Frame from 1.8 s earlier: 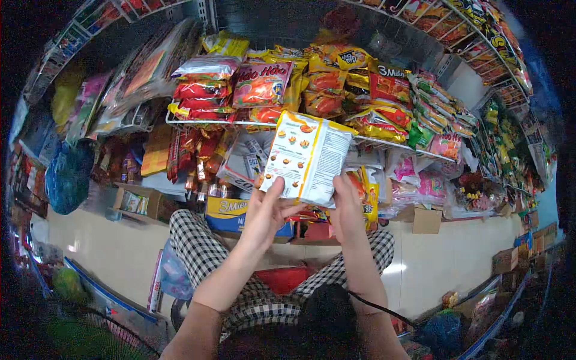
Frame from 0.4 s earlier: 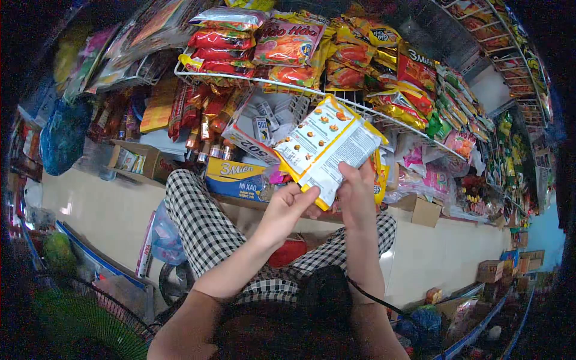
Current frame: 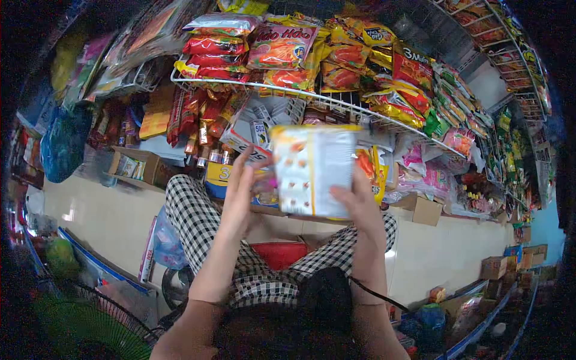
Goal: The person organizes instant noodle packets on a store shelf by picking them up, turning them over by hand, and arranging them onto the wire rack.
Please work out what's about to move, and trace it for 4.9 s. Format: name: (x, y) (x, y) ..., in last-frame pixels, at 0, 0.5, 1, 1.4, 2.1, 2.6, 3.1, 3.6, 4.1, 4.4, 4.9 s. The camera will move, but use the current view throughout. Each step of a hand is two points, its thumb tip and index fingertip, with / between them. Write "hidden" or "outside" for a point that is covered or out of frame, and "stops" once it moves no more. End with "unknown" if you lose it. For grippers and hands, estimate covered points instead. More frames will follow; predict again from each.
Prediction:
yellow instant noodle packet with white back: (315, 171) (271, 160) (280, 162) (283, 163) (286, 164) (321, 150) (326, 146) (329, 140) (332, 146) stops
yellow instant noodle packet with white back: (367, 32) (367, 32) (367, 32) (367, 32) (367, 32) (367, 32) (367, 32) (367, 32) (368, 30) (365, 30) (332, 93)
left hand: (257, 167)/(259, 158) (249, 170)/(250, 158) (253, 172)/(260, 160) (257, 173)/(261, 161) (260, 173)/(264, 162) (294, 174)/(290, 148) (326, 161)/(343, 141) (329, 154)/(339, 137) (375, 48)/(373, 35) (378, 32)/(372, 25) (323, 26)/(315, 31)
right hand: (335, 181)/(342, 148) (317, 175)/(316, 166) (331, 172)/(331, 169) (332, 172)/(333, 170) (333, 172)/(335, 170) (352, 162)/(346, 141) (351, 164)/(371, 148) (351, 137)/(362, 121) (384, 57)/(376, 53) (391, 59)/(382, 55) (378, 116)/(364, 105)

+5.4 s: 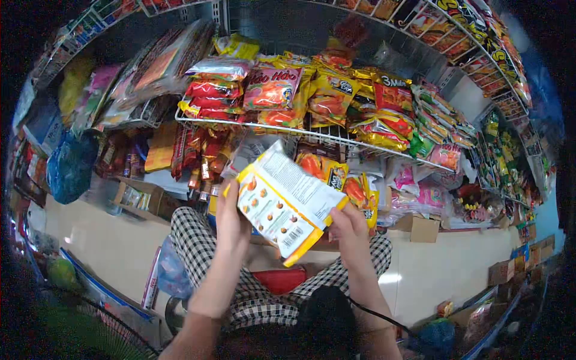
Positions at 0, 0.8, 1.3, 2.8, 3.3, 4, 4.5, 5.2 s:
yellow instant noodle packet with white back: (288, 202) (288, 226) (289, 224) (287, 223) (287, 223) (362, 194) (363, 179) (358, 185)
left hand: (234, 181)/(240, 176) (235, 217)/(238, 205) (237, 217)/(239, 205) (236, 217)/(240, 204) (236, 217)/(239, 205) (335, 200)/(346, 174) (345, 185)/(357, 174) (333, 119)/(331, 91)
right hand: (331, 213)/(323, 201) (341, 217)/(338, 205) (340, 216)/(339, 206) (340, 217)/(337, 209) (337, 217)/(334, 208) (361, 208)/(376, 188) (358, 197)/(361, 179) (348, 102)/(352, 100)

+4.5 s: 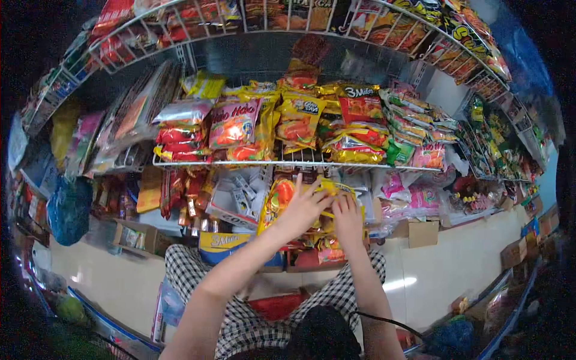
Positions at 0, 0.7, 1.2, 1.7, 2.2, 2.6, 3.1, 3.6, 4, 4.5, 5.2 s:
yellow instant noodle packet with white back: (300, 119) (301, 116) (297, 111) (287, 144) (244, 210) (243, 213) (254, 218) (251, 222) (253, 223) (251, 223) (259, 218)
left hand: (319, 210)/(330, 196) (302, 143)/(295, 115) (307, 145)/(288, 110) (262, 160)/(259, 148) (216, 234)/(219, 219) (218, 236)/(225, 222) (257, 247)/(261, 229) (270, 256)/(264, 236) (271, 256)/(266, 236) (269, 255)/(264, 236) (224, 226)/(219, 206)
right hand: (338, 217)/(337, 199) (312, 123)/(318, 120) (326, 119)/(312, 120) (330, 159)/(328, 148) (269, 212)/(263, 201) (277, 209)/(268, 197) (280, 218)/(278, 191) (275, 221)/(270, 207) (274, 222)/(271, 206) (271, 225)/(268, 207) (292, 203)/(278, 187)

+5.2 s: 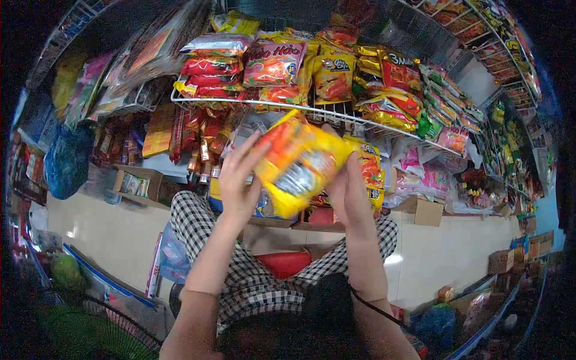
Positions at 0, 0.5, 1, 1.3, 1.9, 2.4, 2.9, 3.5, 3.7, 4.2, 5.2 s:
yellow instant noodle packet with white back: (300, 164) (284, 186) (256, 155) (265, 151) (267, 153) (260, 152) stops
yellow instant noodle packet with white back: (333, 77) (333, 77) (333, 77) (333, 77) (333, 77) (333, 77) (337, 68) (336, 72) (336, 73) (344, 68) (347, 70)
left hand: (259, 169)/(261, 144) (253, 183)/(253, 171) (247, 171)/(250, 164) (261, 163)/(264, 161) (259, 176)/(249, 168) (320, 120)/(320, 98) (337, 89)/(323, 76) (334, 93)/(322, 92) (338, 95)/(317, 83) (347, 84)/(330, 69) (329, 62)/(331, 74)
right hand: (350, 150)/(329, 132) (301, 175)/(305, 151) (257, 177)/(262, 154) (264, 170)/(262, 153) (266, 176)/(269, 158) (346, 82)/(348, 81) (342, 87)/(345, 93) (345, 89)/(351, 92) (346, 88)/(348, 89) (366, 77)/(359, 74) (380, 77)/(368, 78)

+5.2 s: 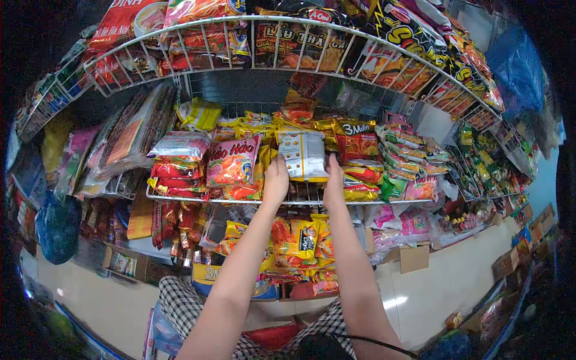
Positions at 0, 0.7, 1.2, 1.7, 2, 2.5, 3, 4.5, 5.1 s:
yellow instant noodle packet with white back: (301, 156) (286, 166) (271, 227) (268, 232) (264, 236) (272, 242) (279, 298) (232, 238) (232, 223)
left hand: (281, 155)/(287, 163) (275, 194)/(273, 181) (267, 254)/(277, 239) (263, 256)/(270, 240) (263, 259)/(269, 245) (258, 260)/(261, 247) (261, 304)/(256, 280) (254, 246)/(258, 230) (294, 149)/(282, 141)
right hand: (334, 156)/(325, 157) (340, 183)/(329, 179) (314, 209)/(301, 207) (303, 213)/(293, 211) (299, 217)/(289, 215) (308, 220)/(297, 217) (305, 277)/(298, 276) (289, 178)/(285, 174) (298, 155)/(299, 151)

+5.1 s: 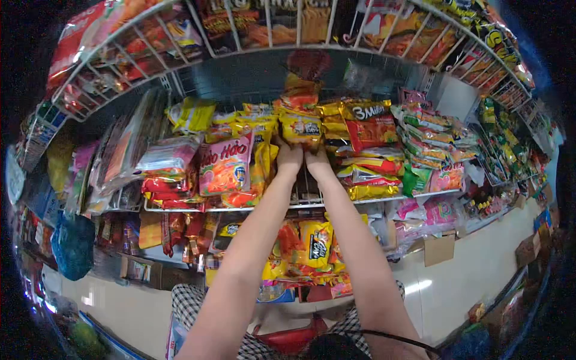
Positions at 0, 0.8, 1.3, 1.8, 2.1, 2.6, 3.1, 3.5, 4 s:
yellow instant noodle packet with white back: (301, 129) (301, 131) (302, 135) (305, 137) (334, 186) (260, 303) (215, 285) (222, 294) (229, 311)
left hand: (299, 140)/(285, 133) (312, 137)/(283, 124) (301, 137)/(277, 135) (323, 146)/(301, 134) (309, 216)/(297, 180) (235, 314)/(218, 273) (212, 303)/(199, 276) (248, 319)/(234, 290) (201, 304)/(210, 281)
right hand: (305, 148)/(306, 142) (303, 149)/(306, 144) (302, 157)/(310, 147) (305, 149)/(310, 141) (353, 185)/(357, 168) (322, 284)/(309, 262) (269, 311)/(266, 288) (279, 304)/(271, 300) (279, 308)/(271, 298)

